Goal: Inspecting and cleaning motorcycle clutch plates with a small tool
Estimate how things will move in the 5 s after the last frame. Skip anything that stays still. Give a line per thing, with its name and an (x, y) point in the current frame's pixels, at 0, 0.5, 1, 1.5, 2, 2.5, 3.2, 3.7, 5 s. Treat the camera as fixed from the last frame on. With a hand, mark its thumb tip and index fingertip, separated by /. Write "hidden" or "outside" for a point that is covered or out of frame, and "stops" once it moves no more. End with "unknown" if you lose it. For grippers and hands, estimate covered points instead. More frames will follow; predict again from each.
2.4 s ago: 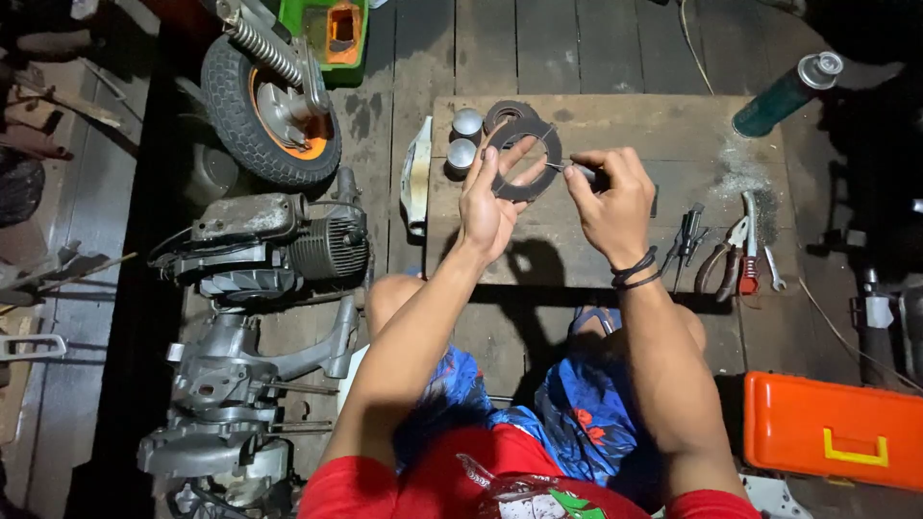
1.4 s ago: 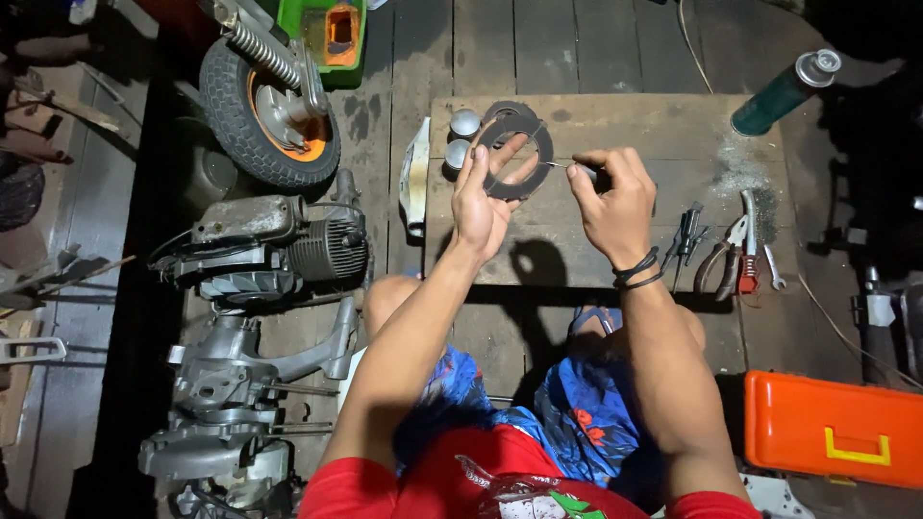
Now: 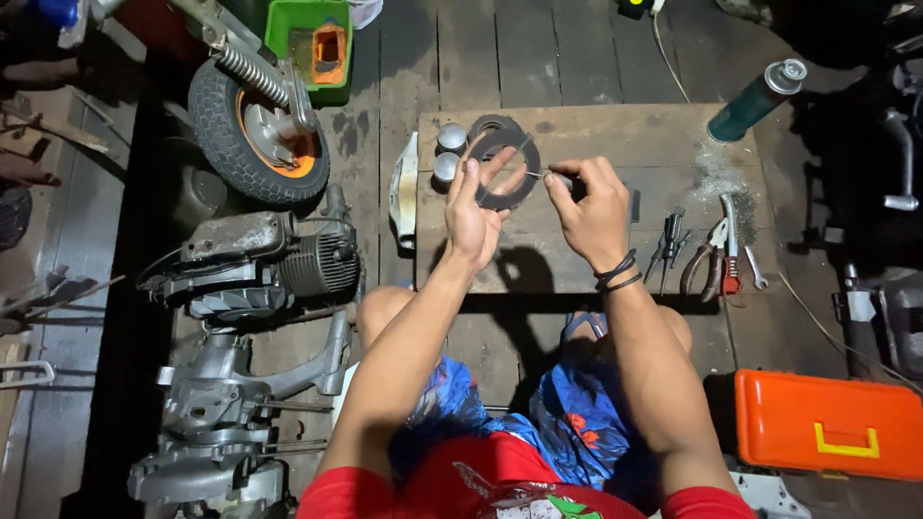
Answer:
dark ring-shaped clutch plate: (503, 170) (493, 163) (497, 167) (488, 165) (490, 161) (506, 173) (501, 173) (501, 179) (543, 164)
small pick tool with dark handle: (564, 182) (568, 176) (556, 178) (542, 201) (551, 197) (549, 195) (529, 210) (592, 176) (608, 164)
left hand: (467, 160)/(477, 138) (457, 156)/(468, 133) (460, 159)/(470, 136) (453, 158)/(459, 134) (453, 158)/(461, 133) (479, 159)/(490, 133) (472, 157)/(479, 131) (469, 158)/(479, 141) (514, 177)/(508, 167)
right hand: (549, 180)/(554, 171) (555, 172)/(558, 165) (546, 176)/(546, 167) (520, 200)/(524, 186) (534, 194)/(537, 184) (532, 196)/(536, 184) (513, 211)/(519, 198) (601, 153)/(596, 153) (580, 160)/(578, 164)

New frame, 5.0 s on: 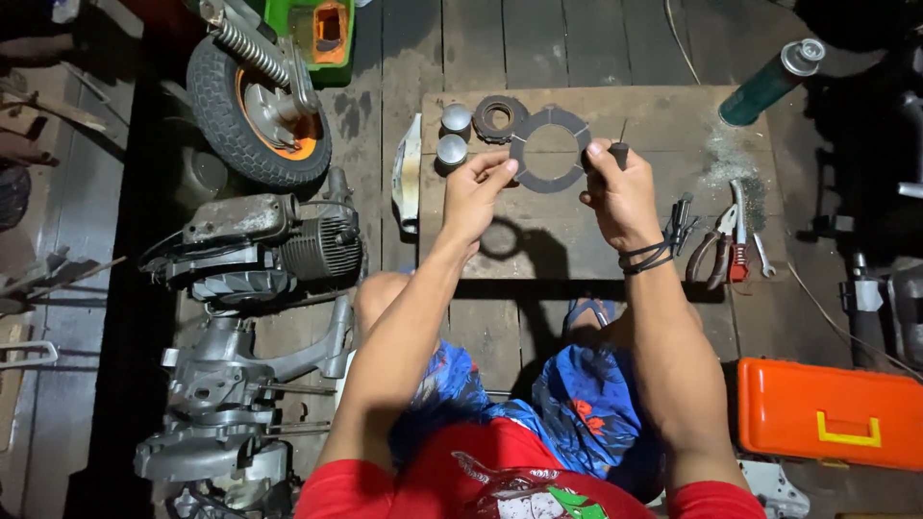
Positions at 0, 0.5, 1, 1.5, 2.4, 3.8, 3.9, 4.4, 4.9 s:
dark ring-shaped clutch plate: (551, 150) (551, 133) (540, 159) (535, 146) (543, 156) (591, 126) (575, 138) (552, 155) (572, 141)
small pick tool with dark handle: (619, 151) (611, 151) (619, 151) (604, 159) (616, 155) (665, 143) (649, 148) (627, 152) (647, 148)
left hand: (520, 164)/(514, 153) (520, 164)/(512, 151) (507, 160)/(504, 152) (506, 160)/(503, 151) (509, 167)/(513, 163) (518, 182)/(510, 151) (512, 169)/(501, 141) (509, 168)/(503, 145) (505, 163)/(497, 150)
right hand: (589, 147)/(587, 151) (581, 147)/(583, 146) (586, 150)/(582, 149) (573, 161)/(573, 161) (584, 160)/(583, 160) (633, 137)/(630, 138) (617, 148)/(613, 147) (594, 158)/(591, 157) (615, 149)/(612, 149)

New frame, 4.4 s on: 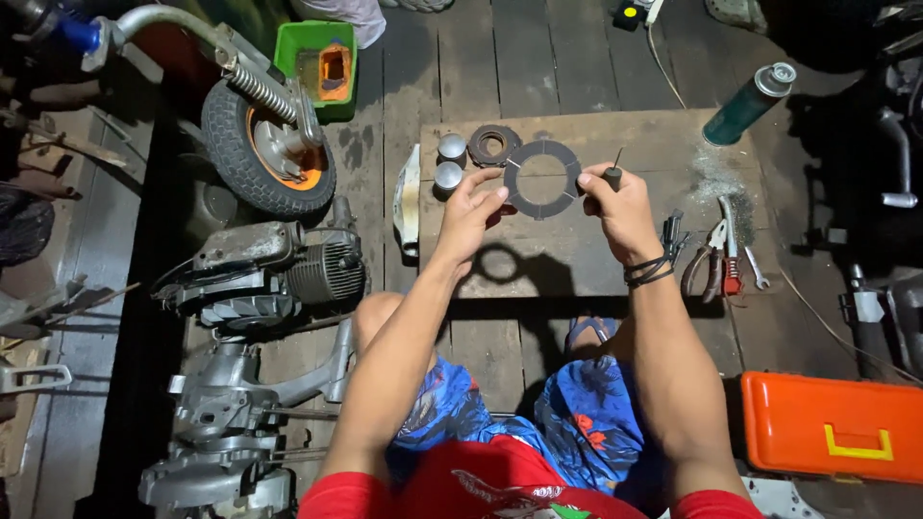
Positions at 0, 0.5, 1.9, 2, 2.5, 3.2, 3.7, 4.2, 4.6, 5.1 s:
dark ring-shaped clutch plate: (542, 179) (561, 166) (548, 179) (549, 176) (547, 179) (549, 180) (560, 169) (562, 169) (574, 159) (551, 169)
small pick tool with dark handle: (613, 174) (632, 170) (619, 175) (621, 174) (619, 174) (620, 174) (632, 173) (633, 173) (645, 169) (621, 175)
left hand: (502, 192)/(496, 171) (499, 187)/(491, 176) (524, 204)/(507, 178) (519, 202)/(503, 178) (524, 204)/(508, 182) (523, 205)/(508, 184) (534, 210)/(503, 183) (529, 200)/(499, 172) (532, 208)/(505, 180) (518, 198)/(501, 183)
right hand: (582, 180)/(580, 179) (601, 171)/(598, 172) (585, 177)/(585, 176) (587, 176)/(586, 175) (585, 177)/(584, 176) (586, 176)/(585, 175) (599, 172)/(596, 169) (601, 171)/(599, 171) (616, 165)/(612, 161) (591, 172)/(587, 169)

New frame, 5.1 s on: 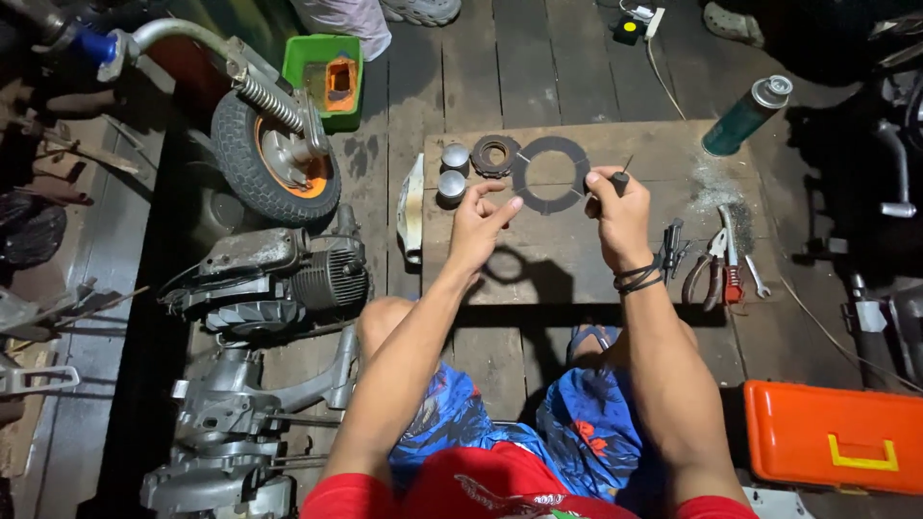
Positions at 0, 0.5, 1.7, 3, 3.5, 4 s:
dark ring-shaped clutch plate: (551, 174) (538, 183) (527, 172) stops
small pick tool with dark handle: (620, 180) (605, 184) (584, 190) stops
left hand: (518, 204)/(501, 188) (520, 209)/(500, 181) (510, 201)/(487, 173) stops
right hand: (590, 177)/(587, 175) (576, 183)/(573, 180) (557, 189)/(556, 190) stops

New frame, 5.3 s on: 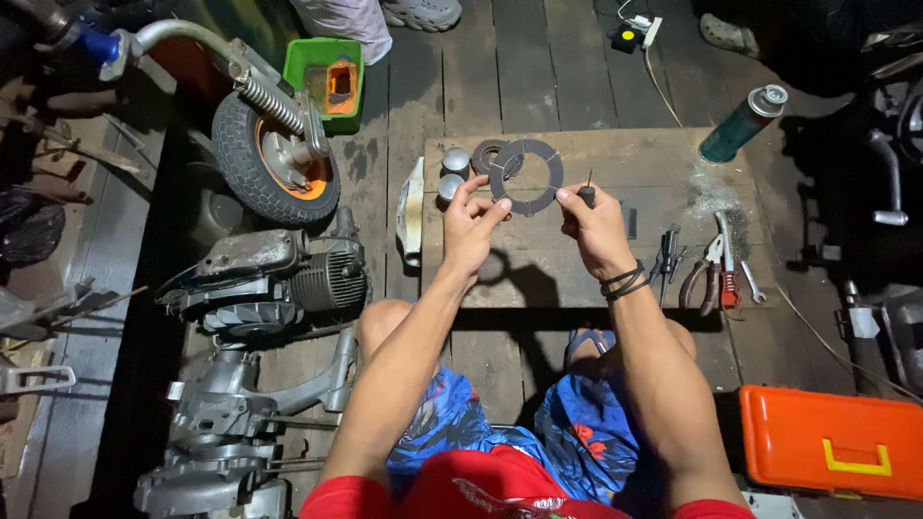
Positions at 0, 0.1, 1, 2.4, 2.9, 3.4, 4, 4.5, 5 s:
dark ring-shaped clutch plate: (526, 177) (523, 173) (548, 181) (521, 202) (526, 202) (526, 203) (531, 207) stops
small pick tool with dark handle: (587, 193) (593, 192) (616, 186) (590, 184) stops
left hand: (509, 204)/(488, 178) (505, 201)/(485, 176) (499, 193)/(501, 164) (494, 195)/(496, 191) (494, 195)/(497, 190) (497, 197)/(498, 190) (501, 202)/(503, 193) stops
right hand: (557, 193)/(561, 199) (567, 189)/(569, 200) (585, 183)/(586, 184) (579, 185)/(590, 173) (596, 175)/(597, 170) (594, 177)/(596, 170) (591, 179)/(594, 171) (591, 178)/(591, 172) (598, 177)/(596, 171)

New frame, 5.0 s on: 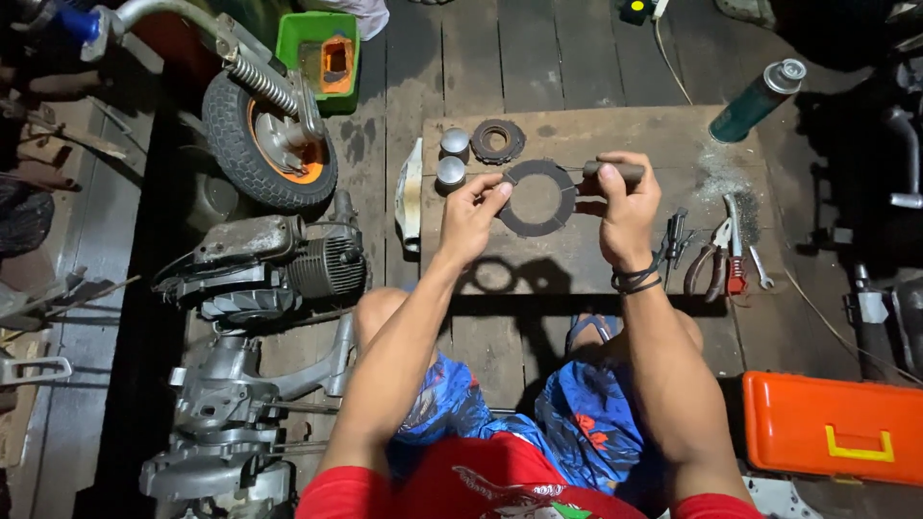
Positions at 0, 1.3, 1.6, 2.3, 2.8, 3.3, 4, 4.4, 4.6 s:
dark ring-shaped clutch plate: (537, 198) (537, 197) (531, 189) (534, 195) (534, 195) (533, 196) (530, 209) (526, 217) (527, 220)
small pick tool with dark handle: (603, 170) (597, 171) (616, 169) (558, 210) (559, 212) (556, 213) (641, 171) (606, 173) (599, 174)
right hand: (608, 161)/(605, 155) (598, 167)/(599, 156) (628, 159)/(619, 157) (544, 203)/(548, 157) (544, 205)/(541, 200) (541, 208)/(545, 203) (635, 154)/(628, 162) (587, 174)/(592, 167) (579, 177)/(585, 171)

